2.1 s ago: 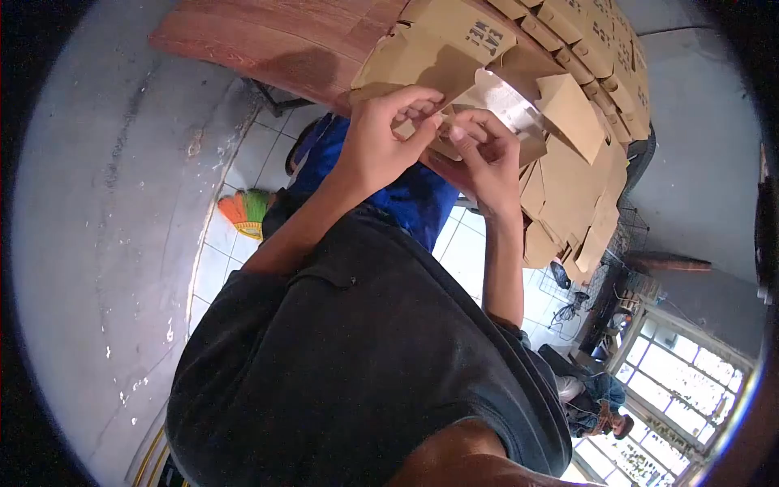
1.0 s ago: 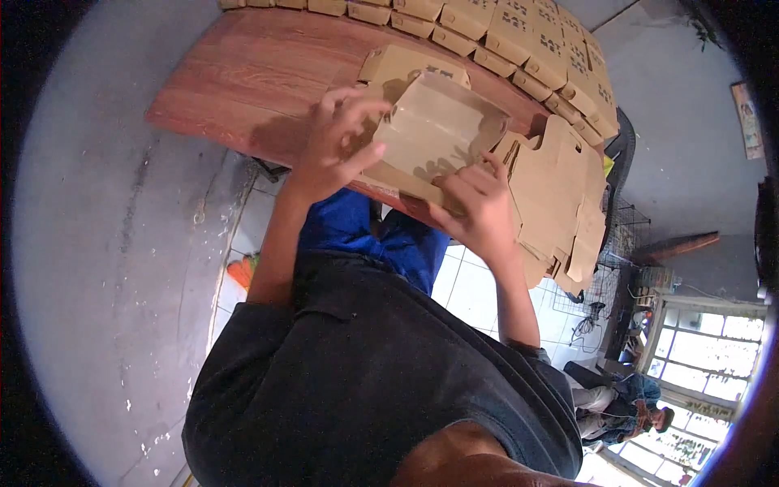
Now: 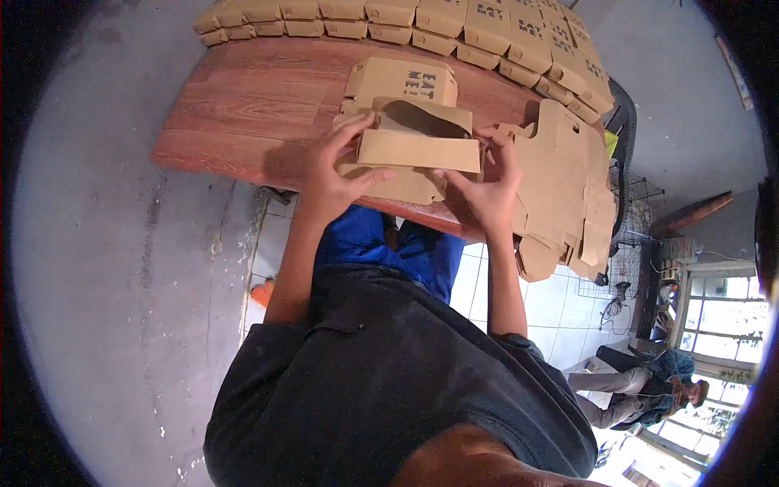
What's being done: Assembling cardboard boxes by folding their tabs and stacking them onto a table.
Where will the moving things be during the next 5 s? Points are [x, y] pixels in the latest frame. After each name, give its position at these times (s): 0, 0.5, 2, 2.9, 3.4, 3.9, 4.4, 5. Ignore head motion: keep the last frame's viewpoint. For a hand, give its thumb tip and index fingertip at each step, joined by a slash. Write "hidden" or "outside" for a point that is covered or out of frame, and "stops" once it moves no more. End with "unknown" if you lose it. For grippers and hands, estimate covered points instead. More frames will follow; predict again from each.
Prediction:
brown cardboard EAT ME box: [420, 140] [412, 159] [351, 49] outside outside outside outside outside
left hand: [392, 170]/[369, 115] [378, 175]/[363, 132] [309, 62]/[309, 25] outside outside outside outside outside
right hand: [437, 168]/[475, 134] [436, 180]/[462, 147] [423, 76]/[465, 36] [446, 183]/[474, 166] [447, 176]/[472, 166] [446, 182]/[470, 171] [449, 176]/[475, 163] [440, 175]/[468, 163]

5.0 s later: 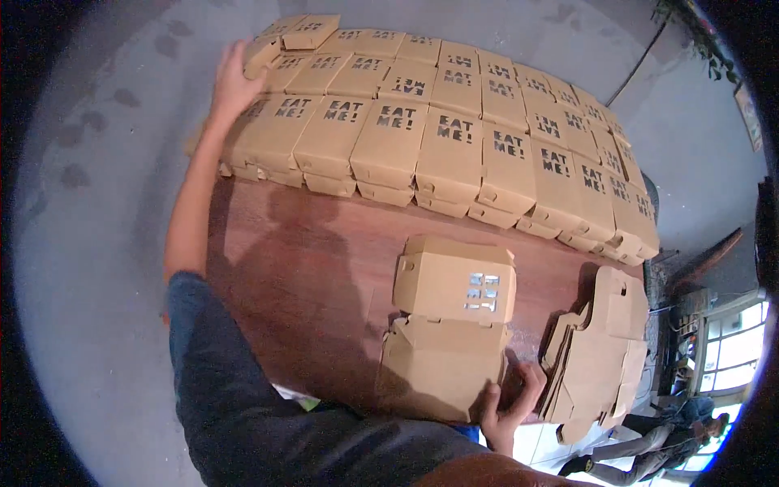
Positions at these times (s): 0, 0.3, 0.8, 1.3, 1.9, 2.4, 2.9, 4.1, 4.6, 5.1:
brown cardboard EAT ME box: [262, 52] [249, 68] [249, 68] [249, 68] hidden hidden hidden hidden hidden hidden
brown cardboard EAT ME box: [448, 323] [448, 323] [449, 319] [449, 309] [310, 271] [266, 278] [295, 248] [323, 319] [324, 327] [346, 324]
flat cardboard EAT ME box blank: hidden hidden hidden [469, 407] [444, 364] [443, 362] [483, 338] [480, 406] stops
left hand: [263, 65]/[248, 43] [415, 404]/[465, 367] [438, 412]/[450, 387] [439, 398]/[449, 377] [255, 361]/[264, 340] [162, 302]/[166, 279] [186, 292]/[189, 269] [350, 418]/[347, 406] [355, 411]/[352, 409] [364, 429]/[352, 408]
right hand: [501, 384]/[526, 363] [440, 411]/[465, 354] [482, 402]/[524, 373] [480, 403]/[546, 367] [452, 393]/[501, 330] [506, 360]/[538, 325] [554, 354]/[550, 325] [370, 415]/[370, 410] [369, 410]/[373, 410] [366, 409]/[367, 409]

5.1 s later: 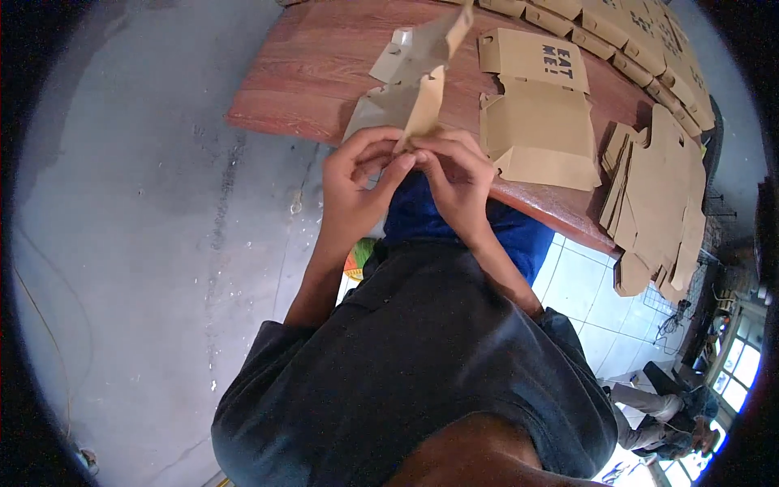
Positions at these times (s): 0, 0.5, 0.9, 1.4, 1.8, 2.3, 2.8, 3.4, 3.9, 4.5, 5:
brown cardboard EAT ME box: [408, 85] [385, 88] [344, 121] [348, 91] [366, 120] [399, 133] [398, 162] [381, 157] [384, 139] [375, 130] [379, 126]
left hand: [411, 157]/[402, 132] [403, 160]/[401, 136] [378, 130]/[380, 113] [331, 123]/[363, 83] [369, 199]/[379, 171] [410, 134]/[412, 116] [418, 116]/[423, 104] [387, 112]/[396, 88] [399, 134]/[401, 90] [400, 141]/[401, 120] [421, 155]/[410, 133]
right hand: [416, 152]/[417, 149] [418, 112]/[426, 97] [413, 127]/[409, 119] [374, 163]/[400, 98] [426, 78]/[431, 75] [429, 138]/[414, 120] [456, 143]/[438, 126] [422, 188]/[411, 154] [414, 140]/[414, 126] [407, 136]/[419, 122] [412, 112]/[420, 98]

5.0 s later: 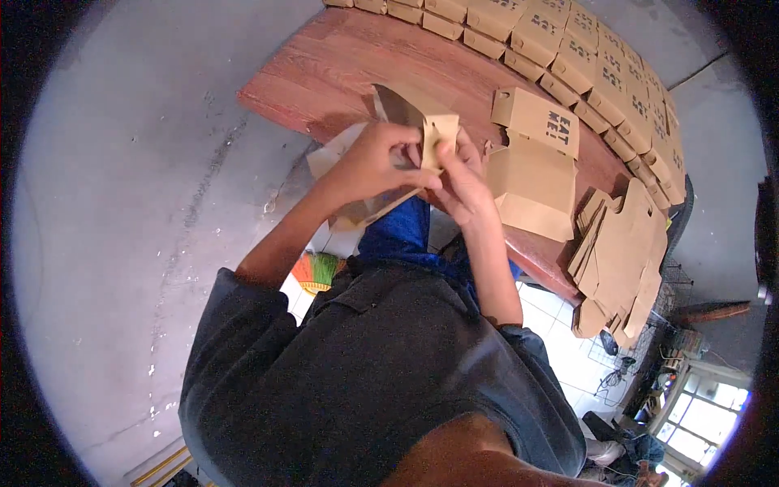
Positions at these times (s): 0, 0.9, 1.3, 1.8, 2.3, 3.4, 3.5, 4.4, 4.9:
brown cardboard EAT ME box: [396, 146] [394, 124] [380, 124] [375, 132] [374, 130] [359, 175] stops
left hand: [426, 182]/[420, 160] [402, 183]/[403, 170] [401, 175]/[401, 168] [415, 173]/[415, 172] [413, 180]/[415, 173] [400, 186]/[401, 187] [401, 186]/[402, 187] [398, 191]/[400, 183] [402, 180]/[404, 172]
right hand: [431, 142]/[438, 132] [424, 185]/[425, 174] [415, 186]/[419, 175] [422, 186]/[423, 172] [423, 188]/[426, 168] [420, 188]/[423, 180] [420, 188]/[422, 180] [408, 187]/[412, 180] [415, 184]/[421, 175]

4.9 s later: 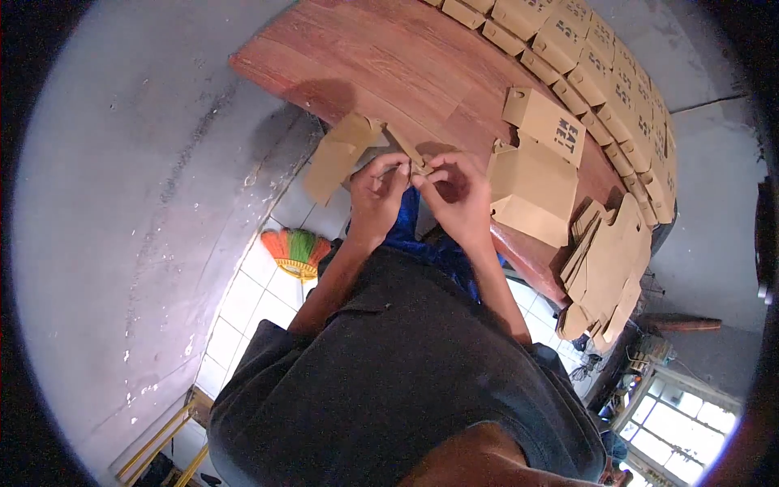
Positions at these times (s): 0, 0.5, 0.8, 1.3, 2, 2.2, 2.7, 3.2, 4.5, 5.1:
brown cardboard EAT ME box: [359, 152] [371, 137] [383, 115] [376, 103] [411, 115] [393, 115] [406, 103] [440, 98] [459, 123] [446, 95]
left hand: [406, 167]/[409, 159] [416, 167]/[418, 157] [427, 157]/[429, 146] [449, 142]/[449, 137] [358, 136]/[345, 118] [347, 162]/[342, 152] [367, 161]/[369, 156] [382, 147]/[372, 136] [393, 155]/[384, 136] [388, 129]/[374, 99]
right hand: [421, 174]/[428, 165] [416, 175]/[428, 167] [432, 168]/[456, 151] [456, 147]/[467, 134] [451, 139]/[464, 138] [432, 135]/[455, 113] [391, 162]/[397, 158] [397, 147]/[403, 154] [415, 157]/[418, 146] [401, 135]/[396, 122]

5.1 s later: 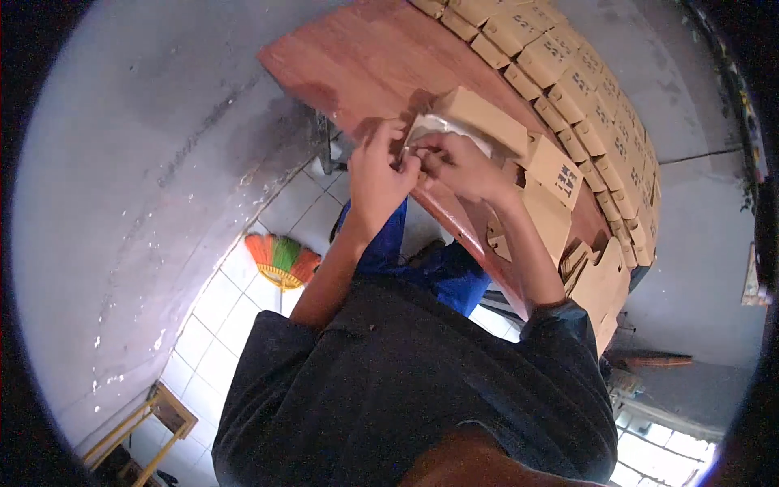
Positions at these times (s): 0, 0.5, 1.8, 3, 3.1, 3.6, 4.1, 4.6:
brown cardboard EAT ME box: [469, 131] [453, 140] [435, 154] outside outside outside outside hidden
flat cardboard EAT ME box blank: [544, 201] [544, 201] [544, 201] [544, 201] [544, 201] [544, 201] [525, 208] [532, 204]
left hand: [409, 155]/[402, 124] [419, 160]/[404, 117] [405, 175]/[395, 130] outside outside outside outside [512, 262]/[537, 234]
right hand: [419, 163]/[415, 148] [463, 172]/[483, 138] [450, 179]/[477, 154] [592, 252]/[614, 240] [585, 275]/[607, 265] [579, 269]/[600, 268] [499, 282]/[524, 243] [535, 269]/[544, 250]

